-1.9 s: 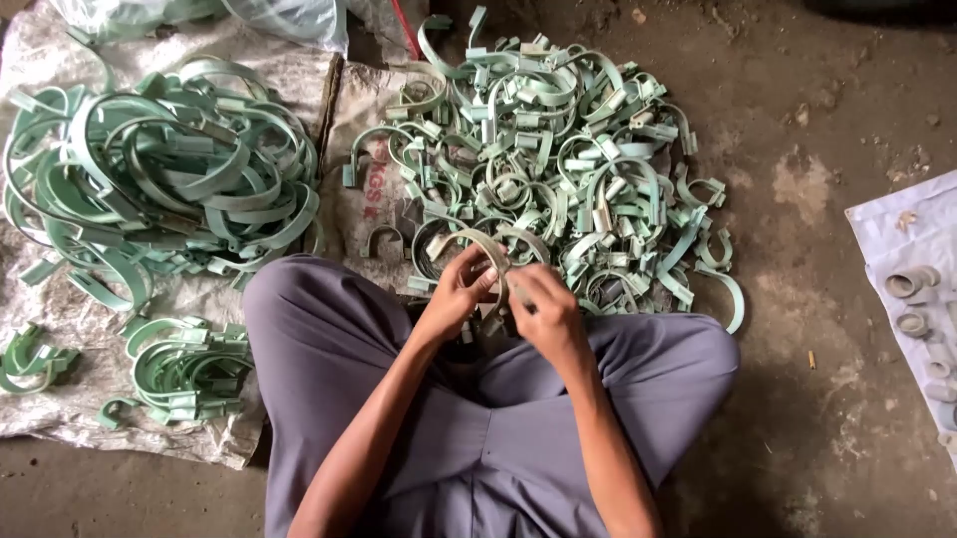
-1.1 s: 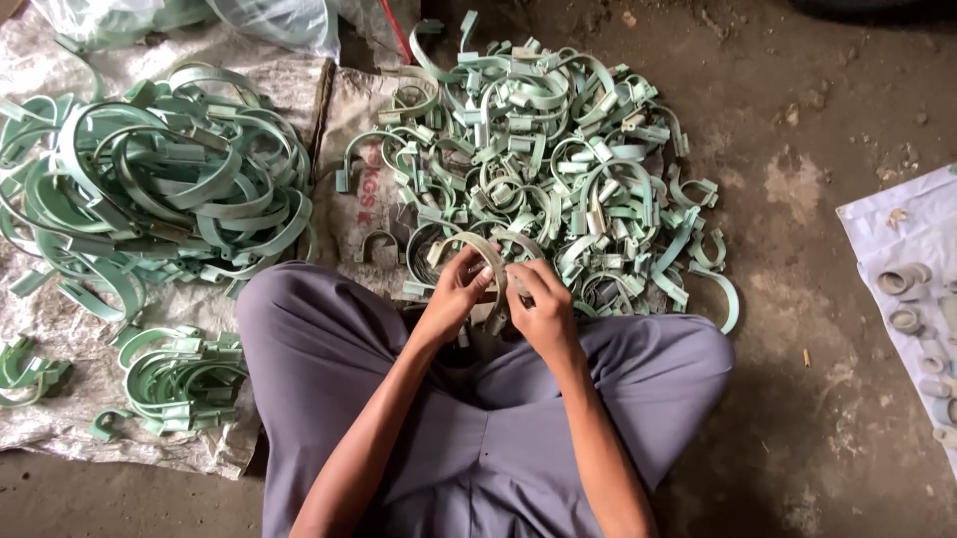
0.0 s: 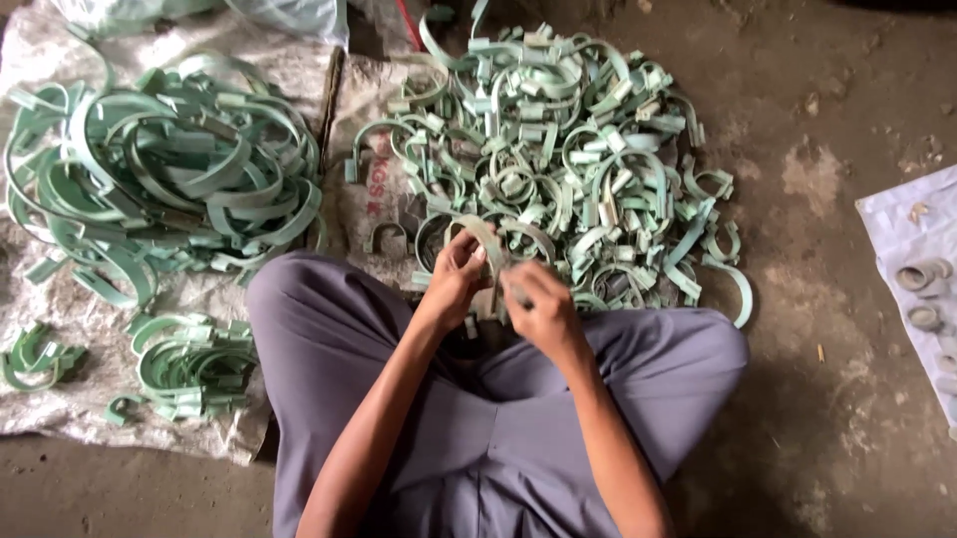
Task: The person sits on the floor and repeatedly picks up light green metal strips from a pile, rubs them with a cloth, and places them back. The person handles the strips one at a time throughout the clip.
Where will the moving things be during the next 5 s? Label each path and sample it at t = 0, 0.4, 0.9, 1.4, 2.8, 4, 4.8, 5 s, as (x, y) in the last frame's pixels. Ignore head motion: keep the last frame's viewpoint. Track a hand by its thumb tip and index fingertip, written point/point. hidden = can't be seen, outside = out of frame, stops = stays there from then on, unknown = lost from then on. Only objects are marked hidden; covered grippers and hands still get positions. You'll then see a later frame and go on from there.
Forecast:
small gray scrubbing cloth: (520, 294) (530, 276) (542, 278) (534, 272) (524, 292) (514, 292) (512, 301) (517, 294)
left hand: (487, 247)/(492, 227) (501, 260)/(504, 235) (504, 262)/(507, 240) (507, 260)/(508, 235) (478, 246)/(487, 225) (483, 241)/(490, 218) (480, 242)/(484, 216) (486, 251)/(492, 228)
right hand: (501, 280)/(500, 280) (510, 259)/(507, 260) (517, 263)/(519, 272) (517, 257)/(522, 268) (507, 277)/(512, 290) (500, 270)/(506, 291) (503, 278)/(506, 297) (502, 277)/(506, 294)

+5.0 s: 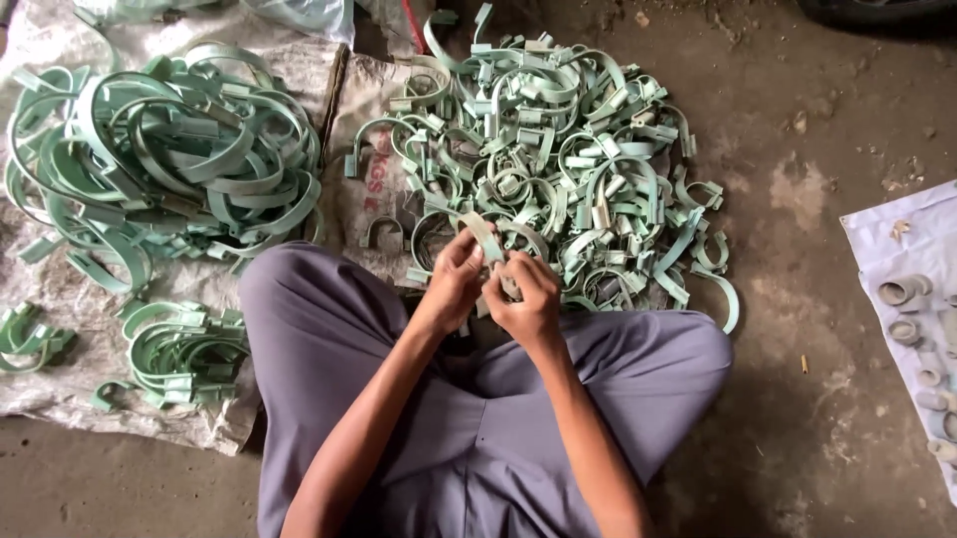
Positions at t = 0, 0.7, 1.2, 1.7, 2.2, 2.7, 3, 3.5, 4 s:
light green curved strip: (483, 235) (494, 237) (496, 233) (496, 236) (499, 242) (500, 244) (498, 246) (486, 250) (480, 250)
small gray scrubbing cloth: (510, 285) (527, 279) (529, 278) (534, 278) (562, 273) (555, 268) (542, 272) (509, 284) hidden
left hand: (481, 246)/(488, 225) (505, 261)/(507, 232) (509, 265)/(515, 232) (512, 275)/(520, 245) (498, 250)/(517, 233) (495, 249)/(512, 239) (496, 254)/(512, 246) (479, 247)/(493, 242) (473, 243)/(488, 242)
right hand: (496, 268)/(499, 285) (513, 263)/(520, 276) (517, 267)/(523, 280) (521, 267)/(530, 276) (547, 261)/(548, 256) (541, 254)/(540, 253) (518, 260)/(518, 257) (511, 272)/(495, 285) (514, 272)/(496, 289)

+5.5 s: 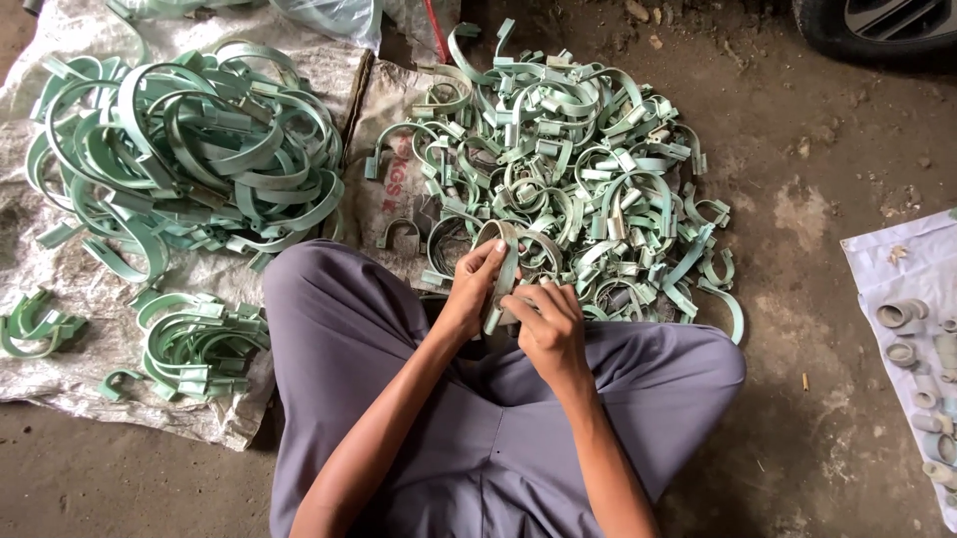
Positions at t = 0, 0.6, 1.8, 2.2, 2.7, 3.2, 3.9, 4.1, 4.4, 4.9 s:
light green curved strip: (508, 242) (511, 243) (497, 237) (508, 243) (461, 233) (485, 224) (507, 232) (514, 230) (507, 236) (517, 257)
small gray scrubbing cloth: (513, 311) (526, 305) (508, 301) (520, 312) (493, 325) (513, 319) (527, 309) (529, 312) (551, 313) (554, 312)
left hand: (505, 242)/(519, 244) (507, 242)/(520, 245) (494, 238)/(506, 240) (510, 244)/(518, 249) (461, 242)/(474, 236) (492, 238)/(504, 234) (514, 253)/(521, 255) (523, 239)/(534, 254) (508, 240)/(520, 239) (509, 251)/(534, 251)
right hand: (527, 293)/(504, 304) (514, 292)/(508, 290) (509, 292)/(492, 291) (517, 303)/(502, 312) (471, 316)/(464, 309) (499, 307)/(492, 308) (513, 306)/(509, 304) (513, 300)/(509, 301) (535, 304)/(530, 304) (539, 294)/(534, 292)

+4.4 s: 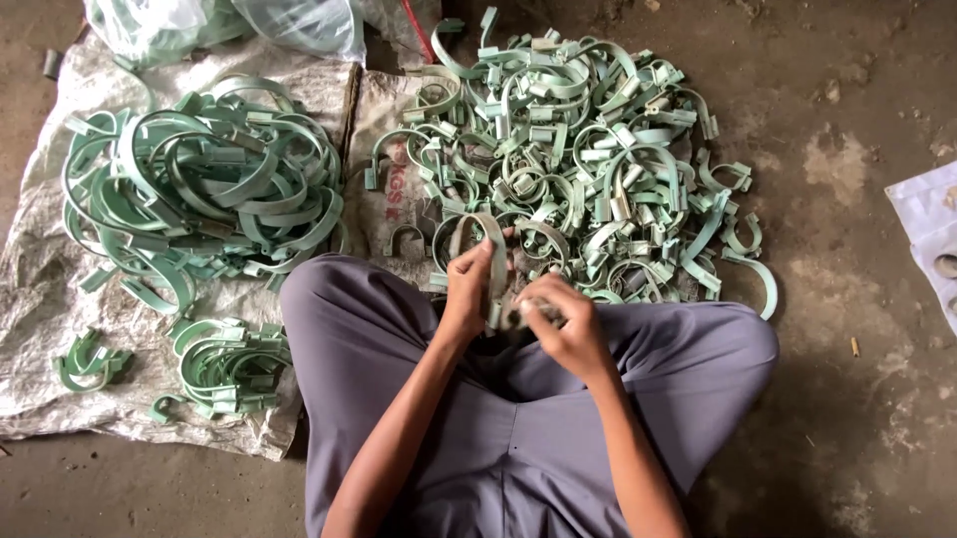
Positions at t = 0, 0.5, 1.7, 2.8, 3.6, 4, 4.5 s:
light green curved strip: (495, 235) (509, 254) (472, 249) (460, 248) (465, 247) (470, 248) (493, 250)
small gray scrubbing cloth: (541, 309) (542, 308) (511, 314) (507, 325) (511, 328) (514, 324) (524, 317)
left hand: (495, 238)/(509, 236) (499, 249)/(528, 245) (456, 234)/(491, 221) (446, 233)/(481, 217) (449, 234)/(486, 219) (455, 235)/(492, 220) (481, 244)/(518, 231)
right hand: (524, 302)/(519, 303) (524, 292)/(519, 291) (490, 302)/(488, 300) (483, 314)/(483, 314) (487, 318)/(491, 320) (492, 311)/(497, 318) (502, 301)/(507, 310)

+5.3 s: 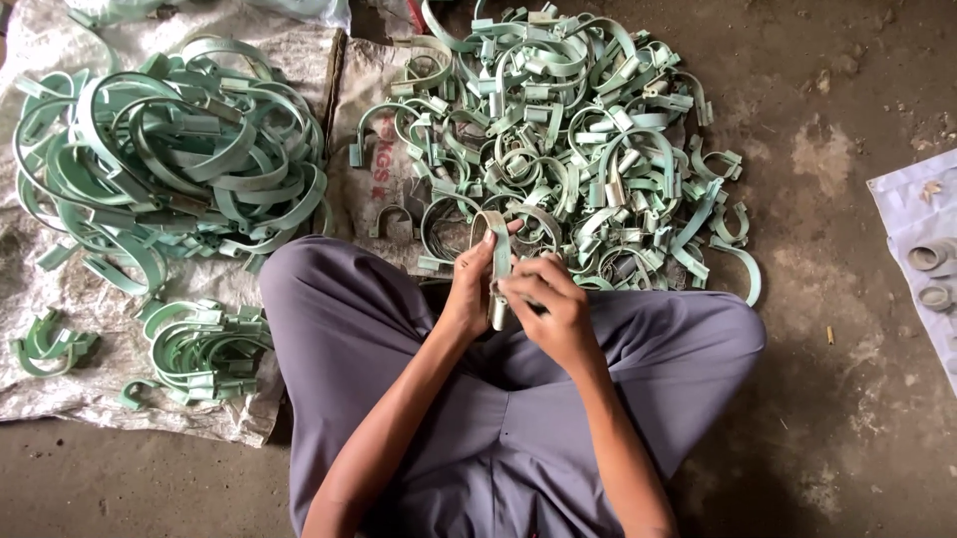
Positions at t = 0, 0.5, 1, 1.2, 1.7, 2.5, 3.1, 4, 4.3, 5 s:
light green curved strip: (499, 233) (500, 233) (495, 228) (498, 227) (492, 225) (481, 236) (459, 228) (465, 227) (464, 228) (474, 231)
small gray scrubbing cloth: (531, 300) (546, 298) (523, 304) (532, 303) (520, 308) (514, 308) (498, 310) (501, 305) (502, 305) (497, 295)
left hand: (494, 233)/(518, 225) (495, 233)/(518, 225) (499, 238)/(517, 228) (500, 238)/(520, 225) (491, 235)/(513, 226) (468, 227)/(507, 213) (447, 215)/(484, 198) (453, 215)/(487, 200) (453, 212)/(490, 197) (461, 223)/(491, 207)
right hand: (505, 280)/(503, 286) (520, 279)/(519, 282) (507, 291)/(502, 300) (512, 293)/(510, 301) (504, 297)/(500, 303) (491, 290)/(489, 293) (485, 298)/(485, 306) (494, 288)/(492, 301) (493, 293)/(494, 306) (491, 277)/(493, 289)

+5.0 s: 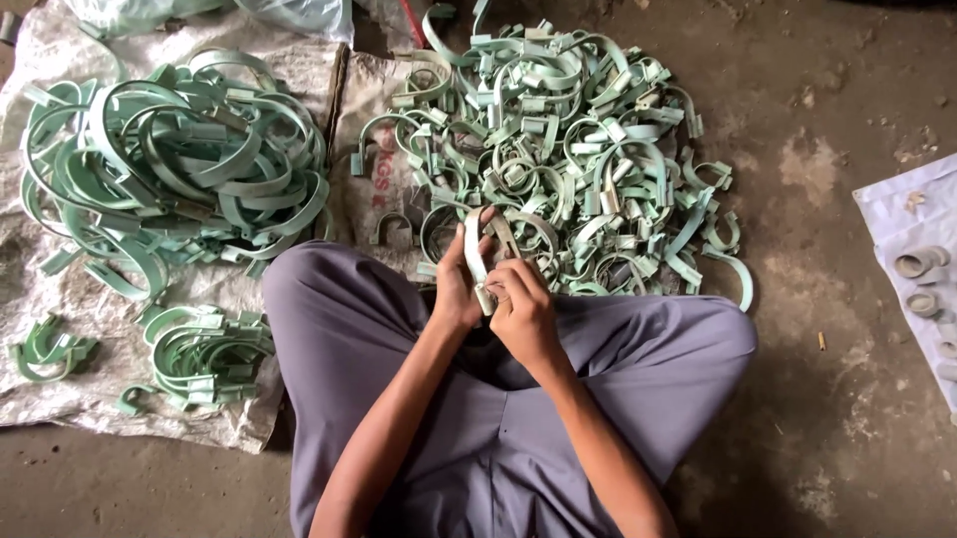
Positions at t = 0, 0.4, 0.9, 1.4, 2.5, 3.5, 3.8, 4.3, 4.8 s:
light green curved strip: (471, 233) (463, 223) (457, 223) (458, 225) (474, 224) (457, 219) stops
small gray scrubbing cloth: (495, 293) (492, 294) (491, 304) (494, 303) (539, 294) (494, 293) (491, 292) (497, 288) hidden
left hand: (459, 225)/(488, 210) (448, 212)/(482, 197) (442, 212)/(477, 193) (443, 210)/(476, 195) (460, 221)/(495, 207) (460, 223)/(477, 209) (463, 221)/(478, 210) (476, 219)/(487, 208) (466, 219)/(477, 206)
right hand: (489, 276)/(492, 288) (495, 278)/(487, 295) (491, 282)/(489, 297) (492, 282)/(491, 295) (518, 279)/(517, 285) (496, 296)/(485, 306) (499, 288)/(484, 299) (513, 268)/(502, 281) (508, 277)/(499, 286)

